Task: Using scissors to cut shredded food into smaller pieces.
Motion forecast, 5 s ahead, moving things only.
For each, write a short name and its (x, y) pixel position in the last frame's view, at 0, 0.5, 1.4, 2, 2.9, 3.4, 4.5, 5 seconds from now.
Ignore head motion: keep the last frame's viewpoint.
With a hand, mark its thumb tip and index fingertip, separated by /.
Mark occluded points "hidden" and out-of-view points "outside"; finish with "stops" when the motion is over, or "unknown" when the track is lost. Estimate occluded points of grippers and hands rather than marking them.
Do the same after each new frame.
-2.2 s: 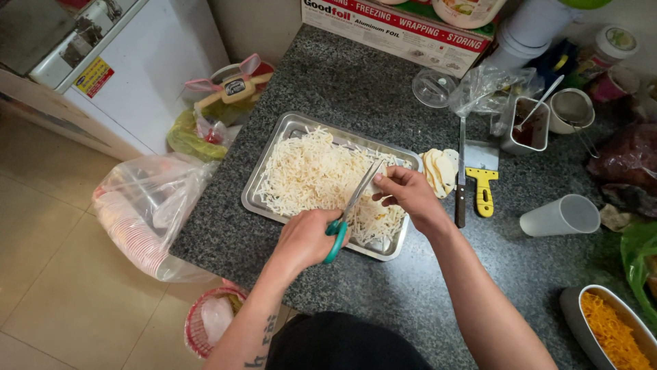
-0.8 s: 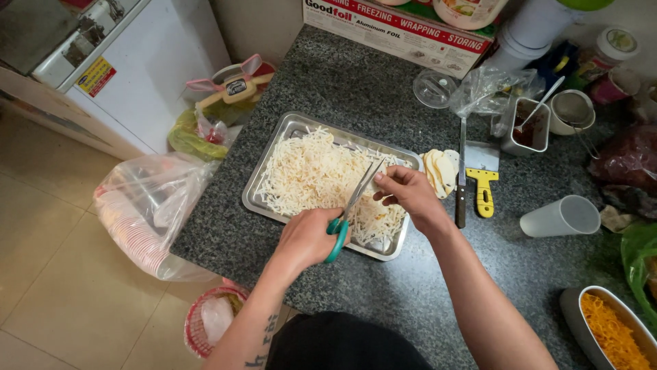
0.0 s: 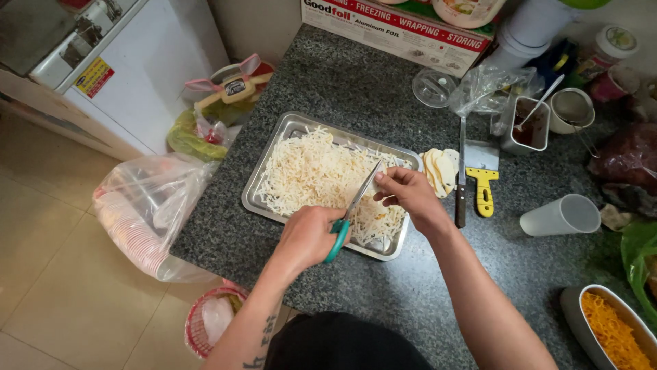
left hand: (351, 240)/(348, 231) (352, 236)/(346, 217) (350, 238)/(344, 238) (351, 236)/(343, 222) (349, 239)/(340, 241) (353, 239)/(345, 227) (351, 238)/(349, 231) (352, 237)/(342, 229)

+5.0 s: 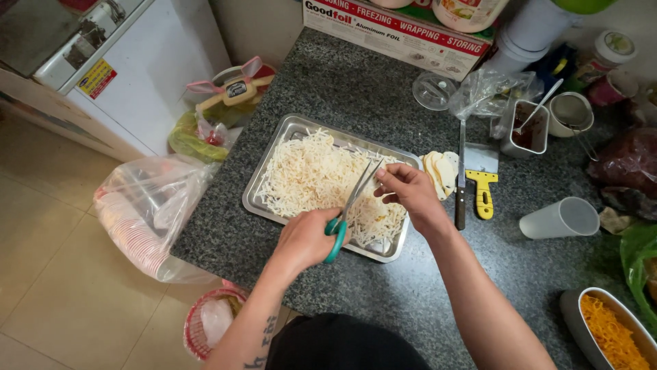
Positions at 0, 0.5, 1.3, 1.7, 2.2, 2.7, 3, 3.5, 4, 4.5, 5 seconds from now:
left hand: (352, 239)/(343, 230) (354, 239)/(344, 230) (351, 240)/(343, 240) (353, 237)/(341, 216) (355, 239)/(345, 220) (352, 239)/(344, 242) (352, 235)/(346, 234) (350, 235)/(346, 225) (352, 240)/(343, 237) stops

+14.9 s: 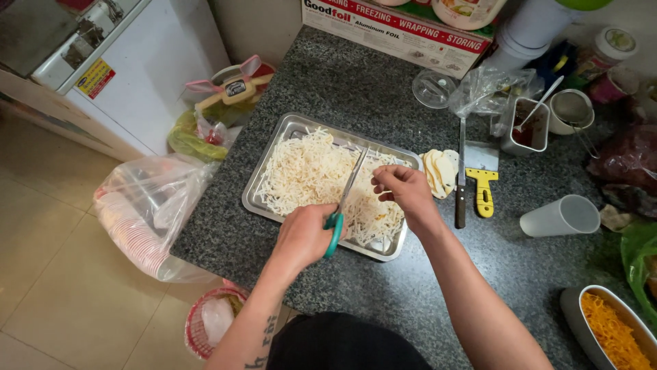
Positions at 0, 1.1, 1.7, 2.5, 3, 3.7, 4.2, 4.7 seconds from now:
teal-handled scissors: (340, 208) (346, 214) (344, 213) (345, 214) (340, 209) (315, 212) (277, 246) (273, 250)
stack of pale oval food slices: (445, 169) (445, 169) (445, 169) (445, 169) (445, 169) (445, 169) (445, 169) (411, 166)
left hand: (347, 231)/(338, 233) (350, 239)/(341, 239) (351, 236)/(340, 236) (349, 240)/(340, 243) (348, 233)/(336, 236) (325, 233)/(316, 217) (290, 266)/(284, 248) (282, 270)/(277, 249)
right hand: (374, 173)/(374, 175) (372, 176)/(371, 178) (371, 176)/(370, 177) (370, 178)/(370, 180) (372, 174)/(371, 177) (382, 183)/(382, 181) (397, 184)/(398, 181) (404, 189)/(420, 172)

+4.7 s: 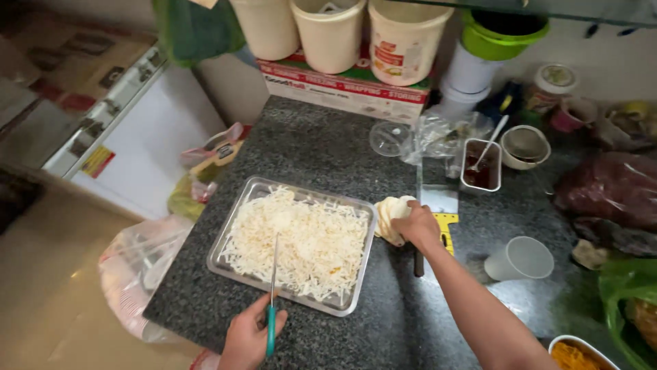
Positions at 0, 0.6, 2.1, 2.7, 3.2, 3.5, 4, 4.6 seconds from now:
teal-handled scissors: (272, 299) (289, 283) (335, 256) (329, 259) (330, 258) (334, 257) stops
stack of pale oval food slices: (398, 215) (381, 215) (363, 251) (353, 250) (355, 250) (363, 252) (370, 253) (367, 257)
left hand: (282, 320)/(277, 297) (298, 302)/(289, 283) (337, 276)/(330, 271) (328, 282)/(326, 279) (330, 281)/(324, 280) (338, 278)/(332, 280) (340, 277)/(332, 269) (343, 279)/(333, 279)
right hand: (397, 223)/(411, 204) (387, 214)/(388, 210) (359, 227)/(359, 225) (350, 229)/(349, 228) (351, 230)/(351, 226) stops

